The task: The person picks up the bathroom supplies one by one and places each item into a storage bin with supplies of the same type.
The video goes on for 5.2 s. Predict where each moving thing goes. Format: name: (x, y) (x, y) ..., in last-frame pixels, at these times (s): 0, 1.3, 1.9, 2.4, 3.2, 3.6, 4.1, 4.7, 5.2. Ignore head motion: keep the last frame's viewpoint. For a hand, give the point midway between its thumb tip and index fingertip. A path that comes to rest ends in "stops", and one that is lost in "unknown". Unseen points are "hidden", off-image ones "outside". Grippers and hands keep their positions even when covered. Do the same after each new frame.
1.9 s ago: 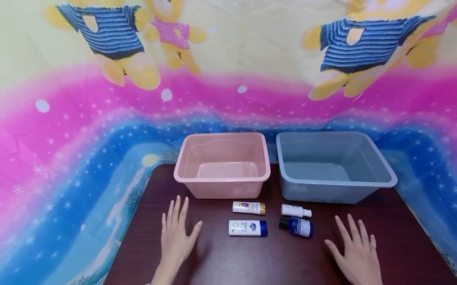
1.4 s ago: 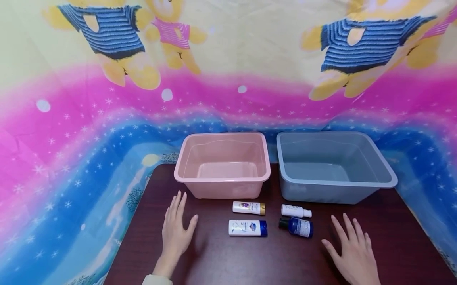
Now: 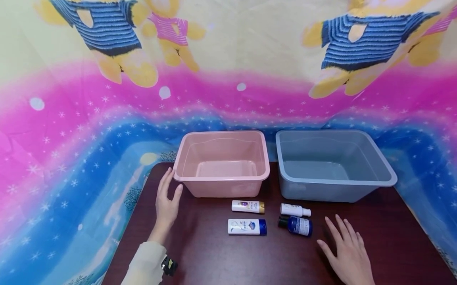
left hand: (179, 177) (181, 168) stops
right hand: (325, 229) (317, 231) (306, 235) (293, 243) (281, 238) (273, 236) (264, 233) (252, 228) (244, 224)

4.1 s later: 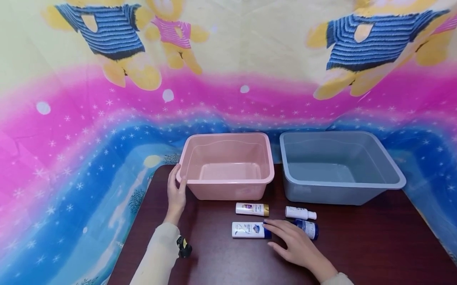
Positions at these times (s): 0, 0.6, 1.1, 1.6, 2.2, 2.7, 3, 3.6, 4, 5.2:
white bottle with blue cap: (251, 230) (251, 230) (251, 230) (251, 230) (251, 230) (251, 230) (251, 229) (252, 225) (251, 224) (247, 215)
right hand: (268, 236) (257, 231) (248, 227) (248, 230) (248, 232) (248, 232) (249, 231) (250, 228) (250, 227) (247, 217)

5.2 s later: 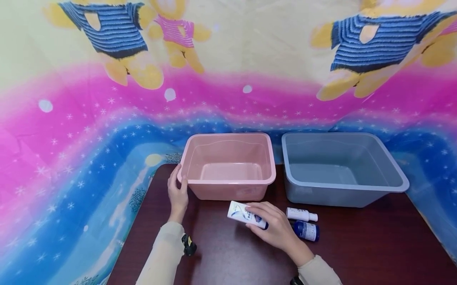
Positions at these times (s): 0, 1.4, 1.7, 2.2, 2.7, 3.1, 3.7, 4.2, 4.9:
white bottle with blue cap: (248, 216) (242, 205) (241, 203) (239, 200) (237, 196) (236, 193) (235, 186) (235, 182) (233, 174)
right hand: (248, 217) (242, 206) (242, 205) (241, 202) (238, 198) (236, 195) (236, 189) (236, 183) (233, 176)

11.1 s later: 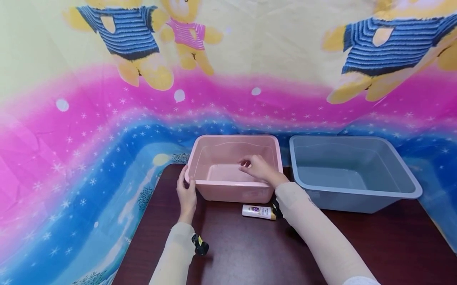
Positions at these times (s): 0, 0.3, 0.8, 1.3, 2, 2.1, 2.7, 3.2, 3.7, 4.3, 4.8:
right hand: (241, 166) (243, 163) (244, 161) (248, 162) (255, 169) (257, 172) (263, 180) (264, 190) (263, 199) (264, 206) (265, 208)

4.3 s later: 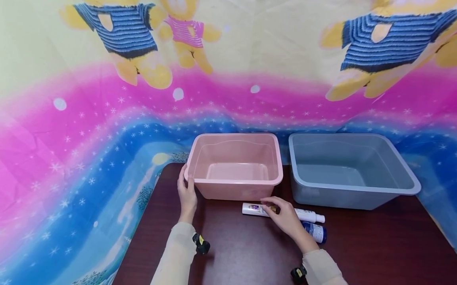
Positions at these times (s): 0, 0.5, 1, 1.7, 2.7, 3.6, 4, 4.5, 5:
right hand: (264, 204) (265, 206) (262, 206) (261, 206) (258, 210) stops

